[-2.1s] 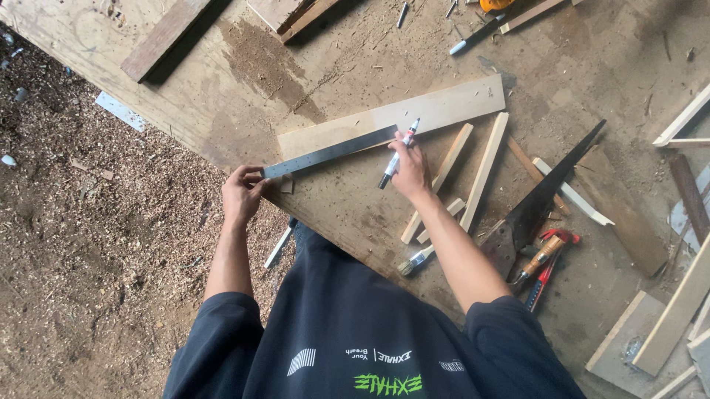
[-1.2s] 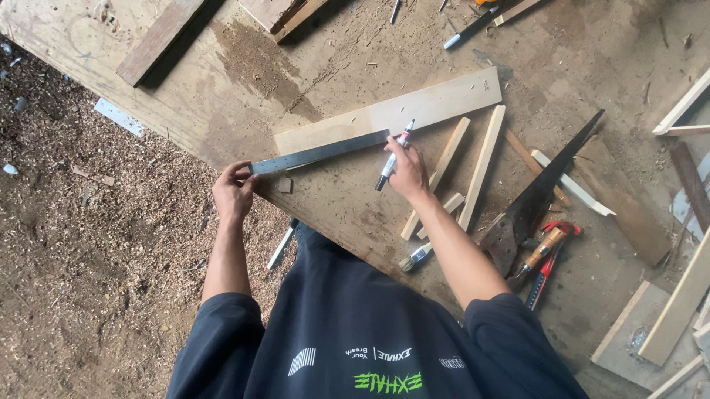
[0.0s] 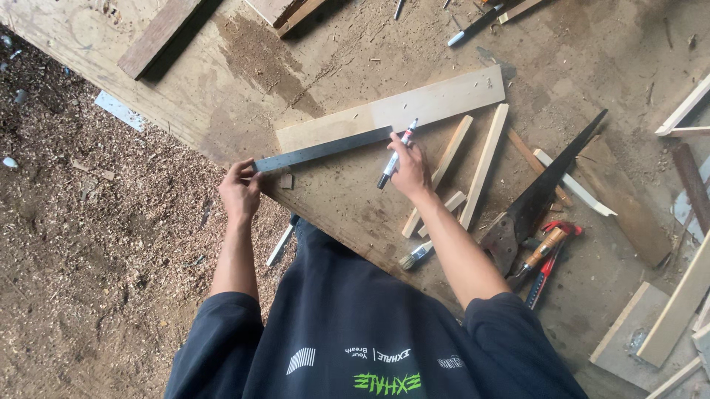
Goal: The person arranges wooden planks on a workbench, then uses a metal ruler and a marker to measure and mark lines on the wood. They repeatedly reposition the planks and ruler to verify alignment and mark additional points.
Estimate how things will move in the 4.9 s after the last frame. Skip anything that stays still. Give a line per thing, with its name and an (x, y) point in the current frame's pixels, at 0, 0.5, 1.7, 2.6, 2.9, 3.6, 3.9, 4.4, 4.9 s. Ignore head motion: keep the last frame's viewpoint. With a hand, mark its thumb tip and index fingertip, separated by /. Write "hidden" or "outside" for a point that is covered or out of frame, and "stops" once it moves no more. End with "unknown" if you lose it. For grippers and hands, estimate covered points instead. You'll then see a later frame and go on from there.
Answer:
metal ruler: (324, 150) (353, 139) (329, 138) (305, 150) (300, 152) (301, 149) stops
white marker with black end: (398, 153) (426, 137) (480, 96) (376, 155) (379, 154) (379, 153) (382, 152) (376, 140) (371, 138)
wide pale wooden plank: (389, 113) (390, 112) (366, 115) (344, 123) stops
left hand: (260, 175)/(254, 160) (294, 164)/(282, 151) (266, 159)/(263, 157) (243, 171)/(232, 158) (239, 171)/(216, 154) (232, 168)/(220, 163) (234, 166)/(225, 163) (231, 165)/(224, 163) (227, 164)/(221, 164)
right hand: (399, 163)/(394, 136) (421, 151)/(420, 127) (464, 112)/(476, 88) (376, 168)/(369, 149) (377, 166)/(370, 145) (379, 168)/(371, 147) (381, 165)/(374, 145) (374, 135)/(368, 130) (374, 137)/(367, 132)

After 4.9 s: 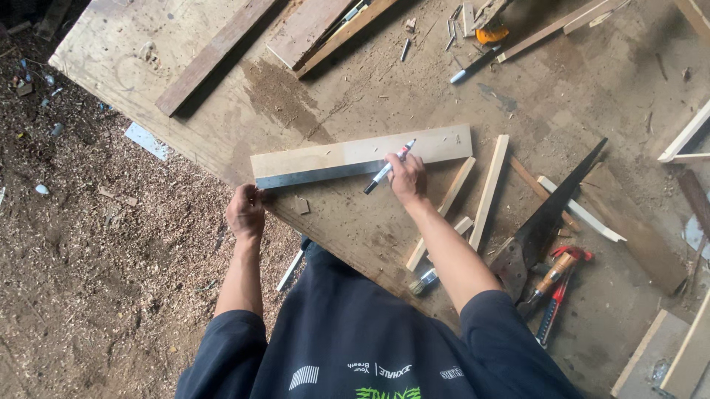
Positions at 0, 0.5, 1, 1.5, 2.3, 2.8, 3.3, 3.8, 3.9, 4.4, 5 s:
metal ruler: (322, 174) (323, 172) (324, 171) (325, 169) (325, 168) (330, 167) (376, 158) (420, 158) stops
white marker with black end: (390, 166) (398, 183) (395, 182) (395, 182) (394, 181) (398, 178) (440, 169) (478, 172) (482, 171) (477, 170) (476, 171)
left hand: (259, 188)/(253, 188) (260, 190)/(253, 185) (268, 196)/(259, 179) (273, 199)/(260, 178) (265, 195)/(238, 178) (274, 196)/(259, 172) (316, 192)/(309, 163) (361, 190)/(359, 160) (364, 191)/(363, 160) (364, 193)/(361, 165) (364, 175)/(359, 148)
right hand: (393, 166)/(387, 161) (389, 181)/(392, 177) (395, 182)/(391, 179) (397, 180)/(392, 178) (395, 181)/(391, 174) (401, 180)/(396, 171) (440, 172)/(437, 157) (471, 181)/(476, 162) (474, 180)/(480, 160) (470, 180)/(475, 162) (470, 179)/(474, 159)

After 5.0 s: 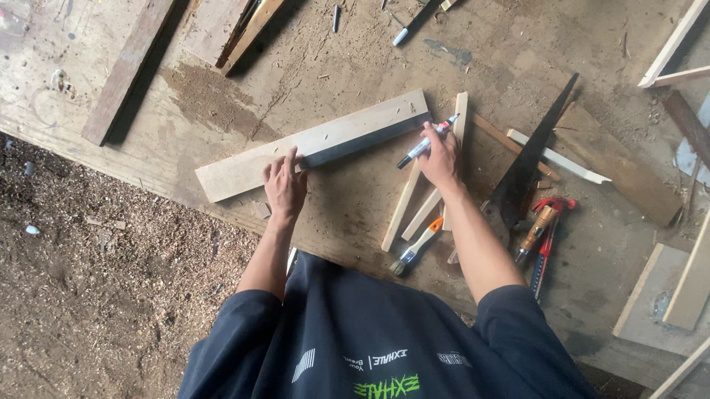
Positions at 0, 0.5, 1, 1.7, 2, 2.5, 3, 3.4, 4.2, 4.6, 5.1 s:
metal ruler: (365, 141) (365, 141) (365, 142) (354, 142) (355, 140) (352, 144) (354, 144) (352, 145) (353, 143) (352, 144) (346, 150)
white marker with black end: (428, 141) (430, 141) (429, 143) (339, 130) (345, 135) (353, 185) (350, 192) (357, 190) (346, 197) (344, 201) (350, 201)
left hand: (308, 172)/(293, 148) (307, 171)/(295, 150) (320, 189)/(316, 163) (316, 191)/(309, 163) (317, 193)/(310, 163) (314, 194)/(308, 164) (315, 193)/(309, 164) (315, 192)/(307, 164) (293, 179)/(278, 159) (294, 175)/(290, 157) (292, 182)/(284, 171)
right hand: (424, 150)/(423, 129) (424, 152)/(423, 133) (425, 151)/(424, 128) (331, 125)/(321, 127) (330, 136)/(333, 135) (344, 184)/(347, 162) (343, 193)/(344, 169) (349, 190)/(352, 168) (339, 200)/(339, 176) (336, 205)/(337, 181) (340, 203)/(343, 180)

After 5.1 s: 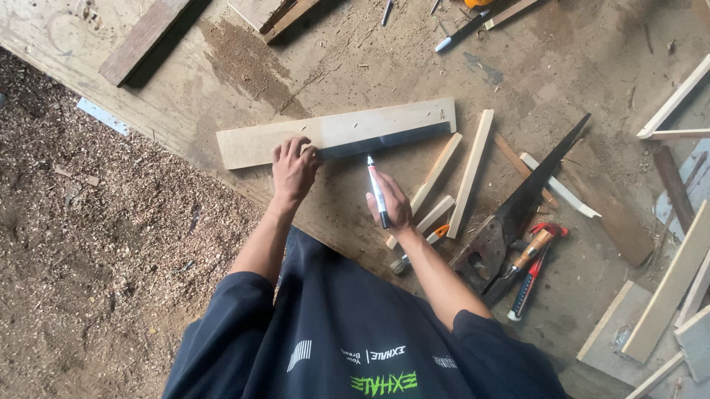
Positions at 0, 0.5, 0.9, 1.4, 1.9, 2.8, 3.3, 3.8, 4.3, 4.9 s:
metal ruler: (383, 142) (324, 158) (284, 168) (254, 175) (250, 177) (246, 180) (249, 178) (252, 178) (316, 162) (326, 159)
white marker with black end: (378, 192) (378, 182) (365, 162) (337, 171) (332, 173) (332, 177) (335, 176) (334, 175) (393, 158) (402, 158)
left hand: (320, 163)/(315, 151) (264, 183)/(256, 175) (219, 193)/(210, 181) (190, 195)/(185, 182) (189, 199)/(182, 183) (184, 200)/(178, 186) (185, 198)/(180, 185) (188, 198)/(181, 184) (250, 180)/(245, 170) (263, 176)/(258, 166)
right hand: (369, 192)/(374, 169) (367, 185)/(365, 170) (356, 171)/(356, 155) (330, 179)/(326, 163) (331, 181)/(324, 170) (327, 181)/(322, 171) (329, 177)/(325, 171) (330, 181)/(325, 171) (388, 165)/(386, 151) (396, 166)/(395, 150)

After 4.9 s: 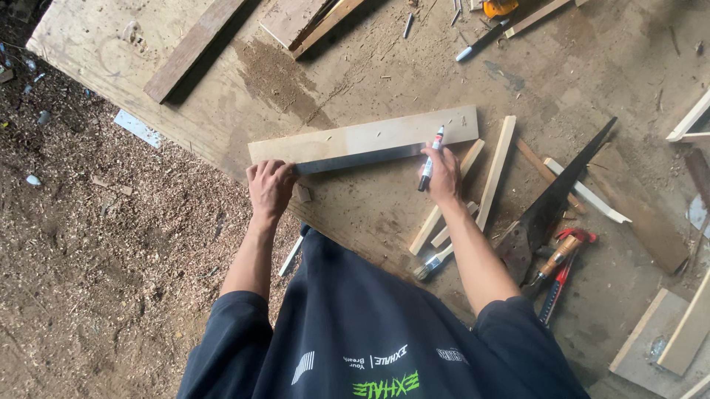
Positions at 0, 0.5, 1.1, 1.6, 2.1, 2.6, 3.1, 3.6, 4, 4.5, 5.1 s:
white marker with black end: (432, 158) (446, 157) (400, 140) (403, 144) (401, 145) stops
left hand: (297, 176)/(293, 166) (316, 186)/(302, 161) (352, 182)/(356, 159) (348, 171)/(352, 158) stops
right hand: (425, 166)/(425, 151) (444, 144)/(437, 135) (380, 135)/(373, 135) (373, 148)/(376, 151) (372, 149)/(376, 151) (368, 153)/(374, 154) stops

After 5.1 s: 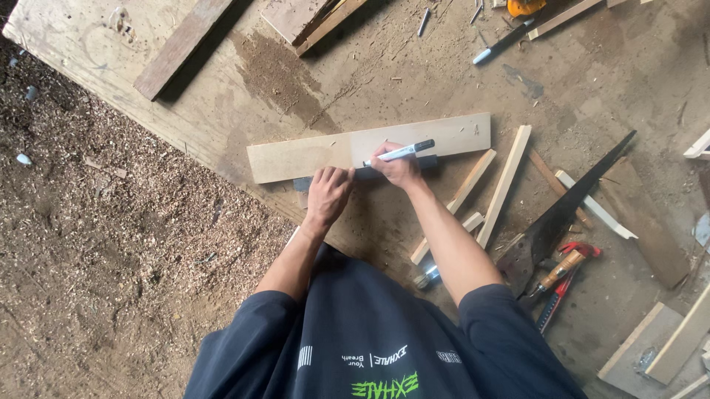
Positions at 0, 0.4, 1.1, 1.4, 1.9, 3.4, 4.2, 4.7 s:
metal ruler: (365, 174) (365, 173) (364, 173) (364, 173) (363, 175) (365, 193) (455, 197) (497, 199)
white marker with black end: (399, 153) (399, 152) (400, 153) (399, 151) (399, 152) (383, 193) (479, 223) (501, 229)
left hand: (350, 183)/(353, 168) (348, 183)/(353, 168) (347, 181)/(352, 167) (348, 182)/(352, 167) (349, 184)/(353, 170) (341, 197)/(343, 192) (446, 216)/(446, 208) (485, 230)/(479, 215)
right hand: (369, 160)/(376, 159) (368, 161)/(375, 160) (368, 161)/(374, 160) (368, 161)/(375, 159) (369, 163)/(375, 162) (383, 184)/(375, 180) (487, 223)/(483, 209) (511, 228)/(502, 216)

